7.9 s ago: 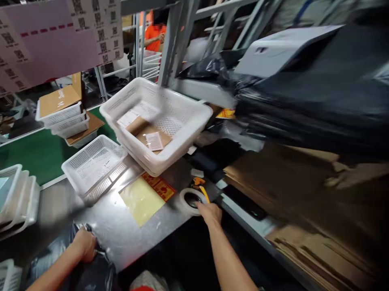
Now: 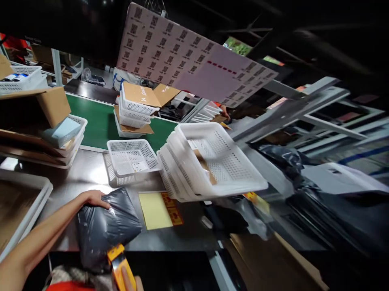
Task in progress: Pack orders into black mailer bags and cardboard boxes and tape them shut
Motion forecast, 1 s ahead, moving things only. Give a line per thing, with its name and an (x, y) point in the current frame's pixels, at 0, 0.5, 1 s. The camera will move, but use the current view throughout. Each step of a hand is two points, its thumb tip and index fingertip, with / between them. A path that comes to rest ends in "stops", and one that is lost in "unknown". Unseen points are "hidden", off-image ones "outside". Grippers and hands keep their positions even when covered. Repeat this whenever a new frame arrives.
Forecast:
black mailer bag: (108, 226) (104, 213) (108, 197)
left hand: (108, 207)/(108, 204) (100, 192)/(100, 184) (96, 217)/(95, 186)

